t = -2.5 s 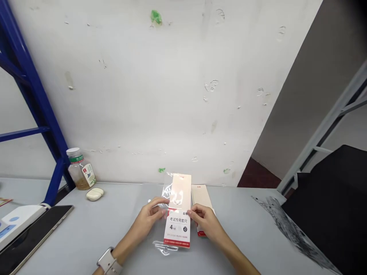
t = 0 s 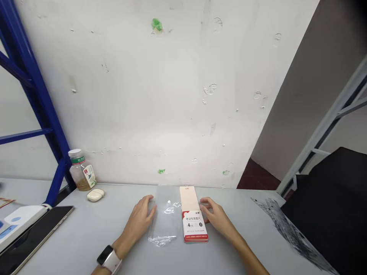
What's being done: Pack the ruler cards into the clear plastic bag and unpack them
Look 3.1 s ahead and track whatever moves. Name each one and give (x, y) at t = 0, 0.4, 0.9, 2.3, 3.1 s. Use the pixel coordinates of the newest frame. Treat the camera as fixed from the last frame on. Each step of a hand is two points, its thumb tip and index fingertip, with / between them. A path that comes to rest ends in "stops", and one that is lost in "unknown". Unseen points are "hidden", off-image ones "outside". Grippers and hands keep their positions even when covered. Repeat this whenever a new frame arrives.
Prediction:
left hand: (156, 205)/(156, 199) (162, 216)/(160, 198) (162, 218)/(161, 199) stops
right hand: (200, 205)/(198, 202) (189, 221)/(190, 201) (188, 221)/(190, 202) (190, 216)/(191, 200) (189, 218)/(191, 201)

